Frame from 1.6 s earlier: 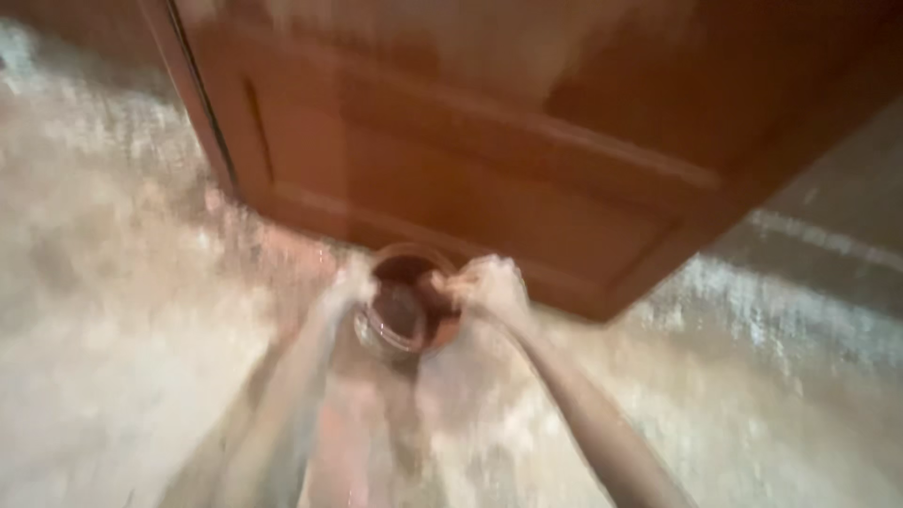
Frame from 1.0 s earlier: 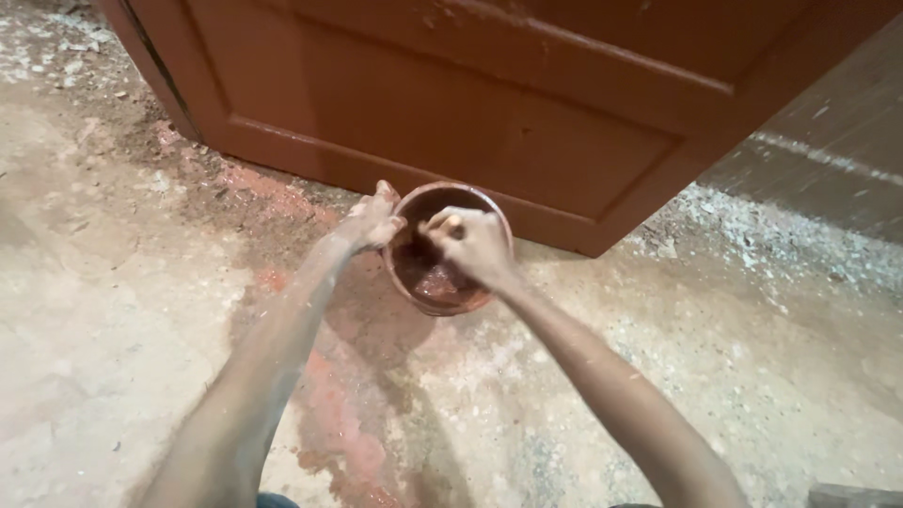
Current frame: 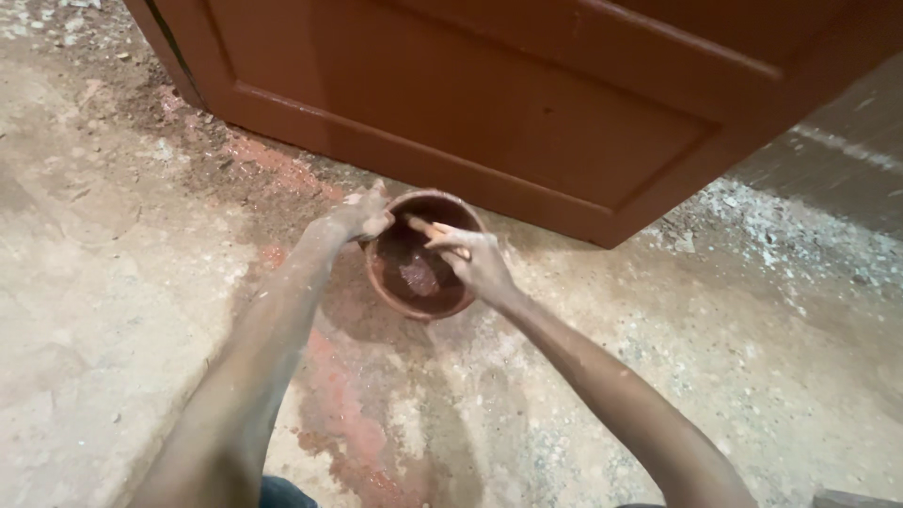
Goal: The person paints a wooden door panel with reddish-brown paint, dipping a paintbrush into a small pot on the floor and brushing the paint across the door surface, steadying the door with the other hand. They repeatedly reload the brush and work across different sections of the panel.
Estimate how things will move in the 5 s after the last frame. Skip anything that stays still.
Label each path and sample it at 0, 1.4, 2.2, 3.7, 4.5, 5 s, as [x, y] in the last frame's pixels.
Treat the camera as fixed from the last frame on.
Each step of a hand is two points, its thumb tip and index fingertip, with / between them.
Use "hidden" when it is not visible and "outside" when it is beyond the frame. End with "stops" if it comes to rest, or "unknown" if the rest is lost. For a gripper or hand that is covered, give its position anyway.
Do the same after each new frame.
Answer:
wide wooden-handled paintbrush: [422, 227] [417, 271] outside outside outside outside
small round paint pot: [425, 255] [420, 263] [396, 213] stops
left hand: [388, 213]/[377, 186] [382, 222]/[374, 197] [438, 121]/[419, 52] outside [540, 14]/outside [517, 10]/outside
right hand: [441, 254]/[430, 245] [429, 270]/[417, 263] [716, 14]/outside outside outside [570, 66]/[556, 42]

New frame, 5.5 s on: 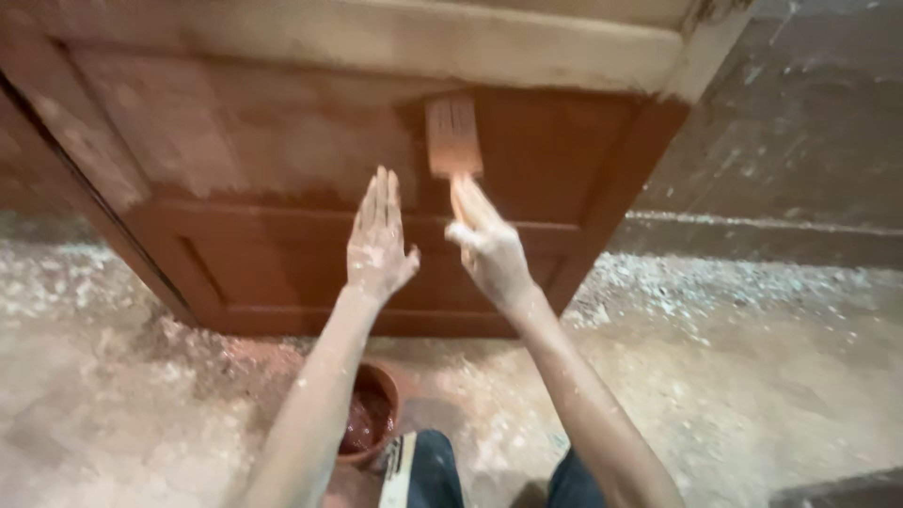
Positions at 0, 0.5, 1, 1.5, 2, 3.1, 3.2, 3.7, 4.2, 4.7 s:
wide wooden-handled paintbrush: [457, 167] [431, 131] [403, 196] [632, 184] [379, 133] [638, 148] [683, 154] [687, 203] [688, 147] [745, 118]
left hand: [417, 253]/[387, 177] [401, 233]/[382, 156] [372, 210]/[338, 137] [385, 189]/[339, 113] [355, 195]/[298, 126] [446, 209]/[400, 139] [464, 209]/[423, 139] [575, 198]/[567, 116] [565, 189]/[550, 105] [547, 179]/[531, 93]
right hand: [463, 233]/[457, 234] [447, 194]/[435, 190] [414, 231]/[403, 224] [629, 200]/[651, 188] [419, 154]/[415, 132] [627, 186]/[627, 169] [677, 193]/[676, 177] [704, 221]/[683, 216] [691, 188]/[675, 186] [765, 138]/[772, 121]

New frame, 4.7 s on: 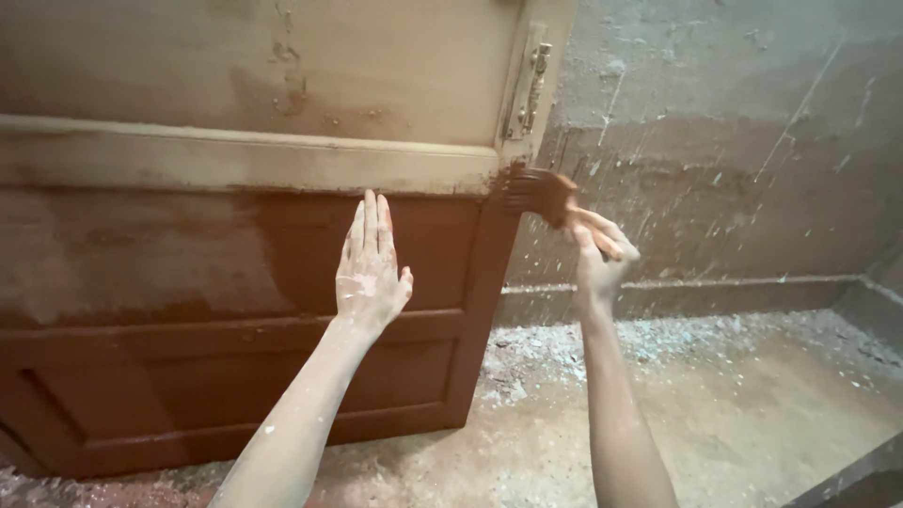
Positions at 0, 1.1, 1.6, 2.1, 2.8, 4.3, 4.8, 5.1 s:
wide wooden-handled paintbrush: [562, 207] [463, 225] [472, 225] [510, 202] [496, 206] [473, 196] [579, 177] [480, 197]
left hand: [410, 271]/[377, 200] [393, 268]/[355, 196] [358, 264]/[314, 193] [373, 266]/[334, 193] [392, 259]/[358, 183] [382, 264]/[347, 188] [384, 264]/[350, 187] [399, 260]/[367, 182]
right hand: [579, 222]/[581, 208] [489, 252]/[485, 237] [487, 241]/[484, 228] [518, 224]/[513, 209] [518, 222]/[511, 208] [501, 242]/[485, 243] [574, 198]/[559, 209] [511, 237]/[496, 248]

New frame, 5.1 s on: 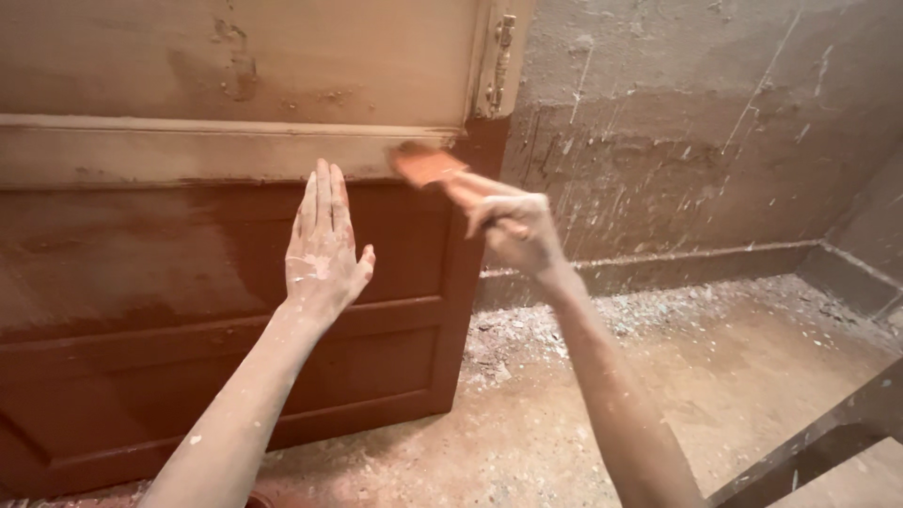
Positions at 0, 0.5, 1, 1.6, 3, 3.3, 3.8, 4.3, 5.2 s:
wide wooden-handled paintbrush: [451, 181] [496, 157] [488, 187] [488, 187] outside outside outside outside outside
small round paint pot: [257, 502] [257, 502] [257, 502] [257, 502] outside outside outside outside outside
left hand: [372, 251]/[332, 170] [360, 253]/[316, 174] [362, 258]/[320, 182] [338, 248]/[282, 178] outside outside outside [198, 502]/outside [193, 505]/outside
right hand: [486, 221]/[470, 233] [501, 199]/[483, 211] [490, 214]/[486, 199] [482, 211]/[473, 204] outside outside outside outside outside

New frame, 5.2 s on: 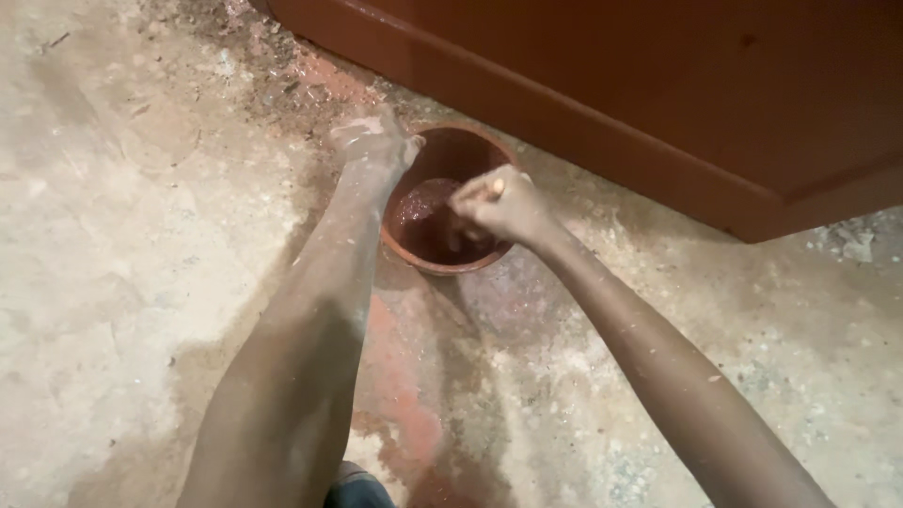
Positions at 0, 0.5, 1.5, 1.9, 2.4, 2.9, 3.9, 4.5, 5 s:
wide wooden-handled paintbrush: [463, 217] [438, 236] [460, 166] [440, 184] outside outside outside outside outside
small round paint pot: [447, 199] [451, 199] [450, 167] [448, 168] [394, 162] stops
left hand: [421, 139]/[385, 123] [415, 129]/[403, 135] [399, 125]/[380, 127] [388, 131]/[365, 129] [363, 74]/[324, 59] outside outside outside outside
right hand: [463, 207]/[452, 199] [458, 245]/[439, 243] [480, 183]/[465, 178] [443, 186]/[431, 176] outside outside outside outside outside

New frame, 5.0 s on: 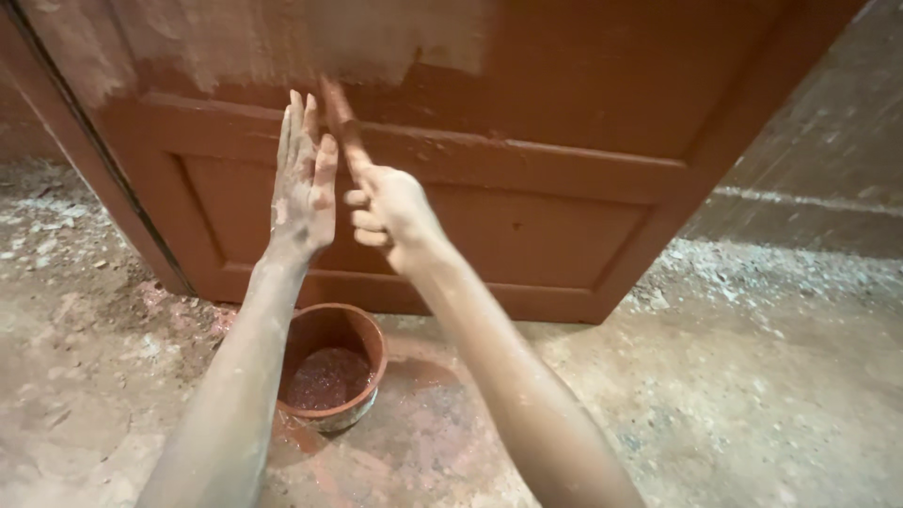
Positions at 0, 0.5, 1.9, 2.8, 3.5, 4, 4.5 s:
wide wooden-handled paintbrush: [350, 141] [532, 126] [501, 78] [379, 51] outside outside outside
left hand: [333, 146]/[306, 100] [333, 121]/[327, 70] [347, 96]/[326, 43] [343, 97]/[316, 40] [342, 12]/outside [341, 3]/outside [429, 50]/outside
right hand: [369, 165]/[365, 179] [530, 128]/[511, 152] [482, 80]/[464, 99] [409, 58]/[393, 69] outside/[377, 1] outside/[502, 24] [475, 14]/[492, 42]

